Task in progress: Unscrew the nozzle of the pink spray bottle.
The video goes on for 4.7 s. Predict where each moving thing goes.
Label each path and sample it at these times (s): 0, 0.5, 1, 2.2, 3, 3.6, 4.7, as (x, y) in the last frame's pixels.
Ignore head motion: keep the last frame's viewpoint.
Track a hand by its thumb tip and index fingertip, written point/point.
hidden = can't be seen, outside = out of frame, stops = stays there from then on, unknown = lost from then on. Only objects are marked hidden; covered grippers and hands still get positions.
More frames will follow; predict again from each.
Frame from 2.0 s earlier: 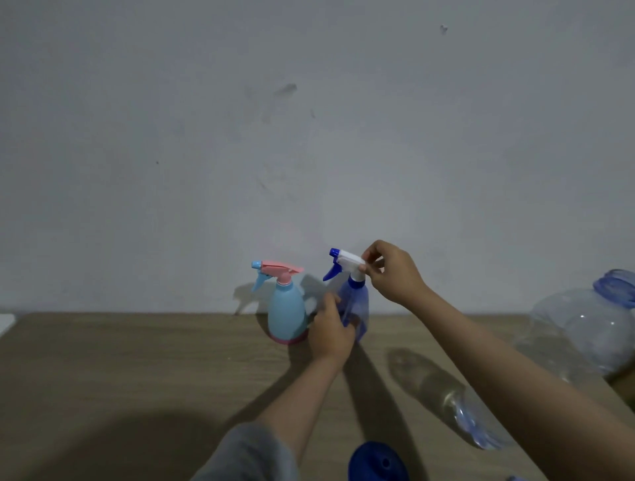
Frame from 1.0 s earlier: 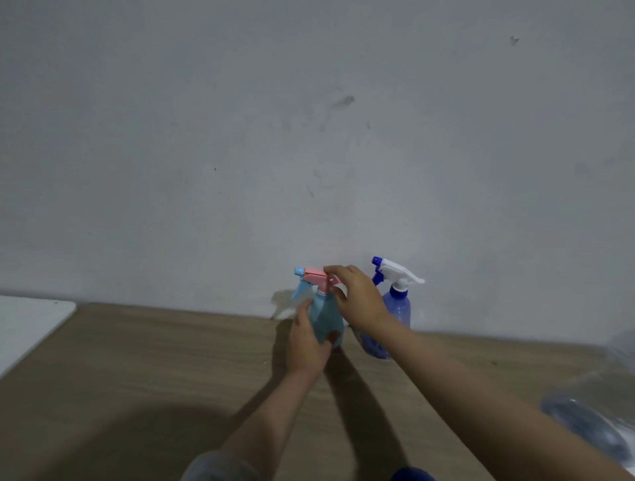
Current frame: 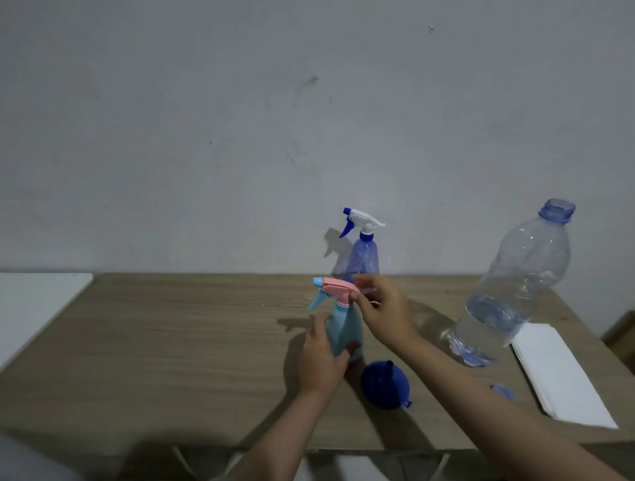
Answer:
pink spray nozzle with light blue trigger: (336, 290) (337, 289) (339, 293) (348, 298) (347, 298) (348, 297) (415, 292)
right hand: (350, 294)/(351, 280) (336, 307)/(348, 294) (337, 313)/(347, 299) (343, 314)/(345, 298) (337, 314)/(347, 298) (340, 310)/(344, 299) (410, 300)/(421, 305)

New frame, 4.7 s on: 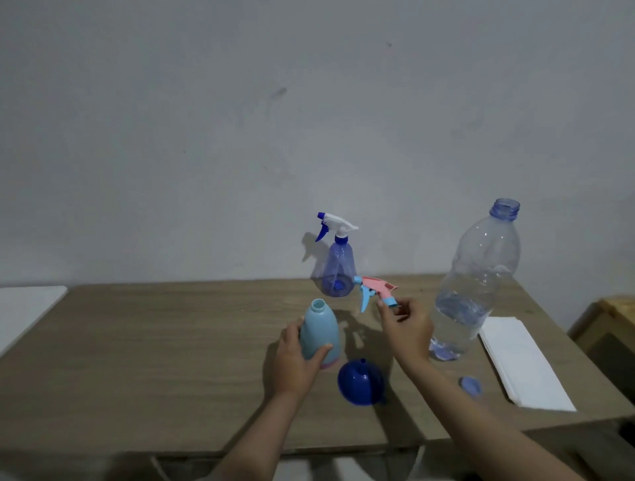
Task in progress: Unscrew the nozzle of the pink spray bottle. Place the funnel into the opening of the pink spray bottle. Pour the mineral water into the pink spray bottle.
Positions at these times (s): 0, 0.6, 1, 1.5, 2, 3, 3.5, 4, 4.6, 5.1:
pink spray nozzle with light blue trigger: (376, 289) (380, 334) stops
blue plastic funnel: (361, 381) (361, 381) (356, 381) (363, 341) (338, 273) (319, 293) stops
large clear mineral water bottle: (475, 279) (475, 279) (475, 279) (475, 279) (475, 279) (475, 279) (475, 279) (472, 282) (448, 260) (449, 329)
left hand: (330, 346)/(304, 323) (332, 347)/(304, 323) (331, 348)/(303, 324) (328, 349)/(304, 325) (326, 351)/(305, 328) (334, 345)/(296, 321) (342, 310)/(294, 274) (340, 307)/(306, 278) stops
right hand: (381, 299)/(392, 303) (384, 337)/(399, 330) (359, 407)/(343, 356) (351, 352)/(351, 310) (335, 290)/(359, 275) (309, 305)/(333, 281) (422, 293)/(461, 278) (444, 275)/(518, 239) (418, 255)/(467, 176) (397, 319)/(381, 231)

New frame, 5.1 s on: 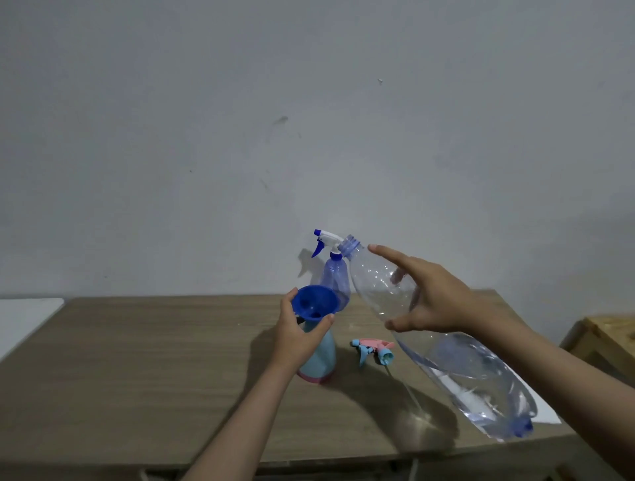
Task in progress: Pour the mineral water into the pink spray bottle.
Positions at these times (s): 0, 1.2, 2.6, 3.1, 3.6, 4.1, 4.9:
large clear mineral water bottle: (435, 335) (442, 364) (435, 335) (449, 276) (452, 290) stops
left hand: (333, 317)/(304, 290) (330, 317)/(302, 288) (330, 318)/(302, 288) (331, 318)/(302, 288) (330, 320)/(303, 290) (332, 318)/(295, 285) (327, 342)/(307, 327)
right hand: (387, 326)/(372, 244) (389, 356)/(344, 290) (388, 324)/(380, 238) (419, 265)/(453, 197) (431, 281)/(483, 238) (415, 284)/(449, 252) (306, 317)/(292, 275)

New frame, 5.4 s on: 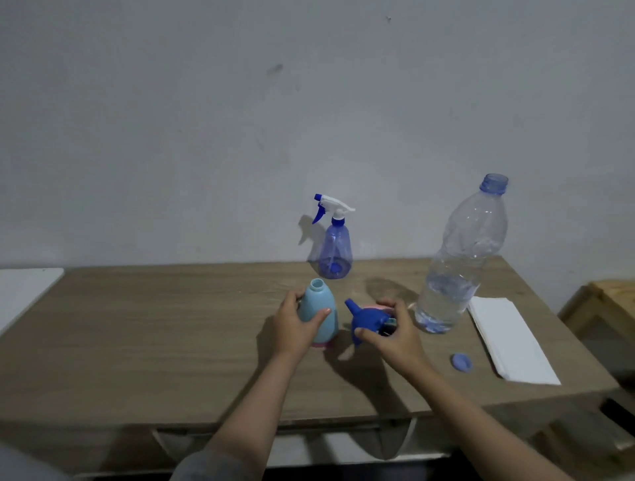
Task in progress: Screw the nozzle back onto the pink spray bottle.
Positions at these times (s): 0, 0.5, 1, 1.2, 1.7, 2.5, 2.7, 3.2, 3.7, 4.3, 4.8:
pink spray nozzle with light blue trigger: (380, 310) (380, 310) (375, 313) (371, 311) (372, 237) (315, 245) (313, 269) (319, 269) stops
blue plastic funnel: (368, 321) (354, 365) stops
right hand: (354, 333)/(374, 307) (344, 382)/(364, 352) (377, 316)/(391, 309) (376, 315)/(386, 306) (370, 250)/(385, 231) (309, 263)/(328, 243) (308, 286)/(322, 265) (306, 301)/(320, 275) (308, 293)/(319, 283) (312, 292)/(321, 281) (309, 289)/(316, 284)

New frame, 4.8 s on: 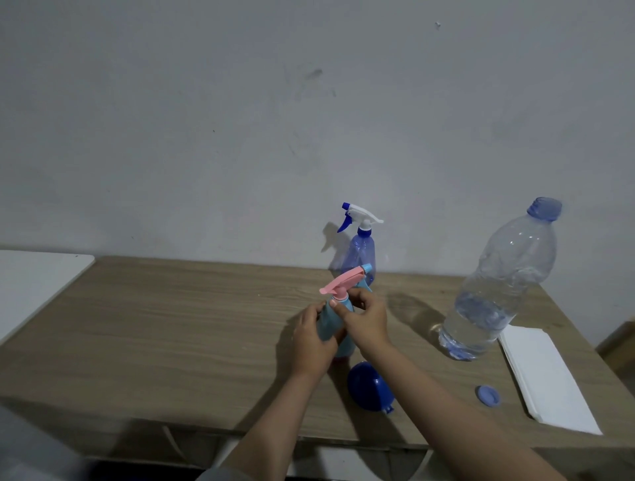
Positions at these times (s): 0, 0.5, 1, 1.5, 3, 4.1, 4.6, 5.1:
light blue bottle with pink base: (335, 328) (335, 326) (333, 329) (324, 343) (316, 352) (305, 259) stops
pink spray nozzle with light blue trigger: (344, 281) (344, 280) (345, 281) (326, 269) (319, 277) (295, 223) (300, 220) (302, 220)
left hand: (343, 328)/(327, 309) (339, 330)/(326, 307) (344, 345)/(329, 308) (274, 352)/(263, 343) (304, 370)/(269, 324) (311, 266)/(293, 257) (314, 263)/(295, 253) (326, 279)/(302, 263)
right hand: (331, 301)/(339, 295) (334, 302)/(339, 294) (319, 305)/(364, 275) (304, 284)/(315, 279) (298, 278)/(311, 276) (300, 228)/(300, 219) (308, 225)/(308, 218) (316, 239)/(316, 226)

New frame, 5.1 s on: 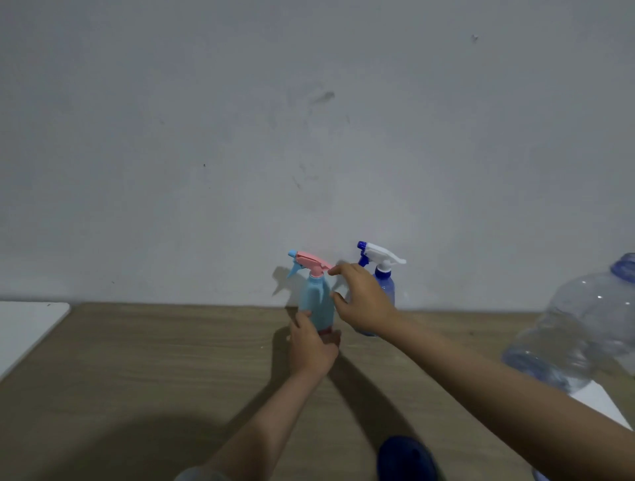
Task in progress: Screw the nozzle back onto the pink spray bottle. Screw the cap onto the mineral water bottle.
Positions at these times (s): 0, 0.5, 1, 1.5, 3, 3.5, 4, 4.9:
blue plastic funnel: (406, 461) (406, 461) (406, 461) (406, 461) (406, 461) (406, 461) (406, 461) (421, 448)
large clear mineral water bottle: (580, 327) (580, 327) (558, 339) (551, 338) (551, 341) (552, 341) (552, 340) (528, 321)
small blue bottle cap: hidden hidden (552, 476) outside (621, 262) (632, 265) (631, 264) (555, 241)
left hand: (341, 333)/(312, 312) (459, 419)/(429, 374) (614, 374)/(532, 319) (594, 365)/(529, 332) (595, 368)/(531, 337) (597, 367)/(532, 337) (600, 373)/(534, 333) (442, 468)/(410, 420)
right hand: (330, 290)/(329, 272) (479, 435)/(473, 423) (544, 478)/(536, 450) outside (616, 263)/(609, 253) (618, 266)/(620, 258) (617, 270)/(626, 260) (509, 397)/(541, 371)

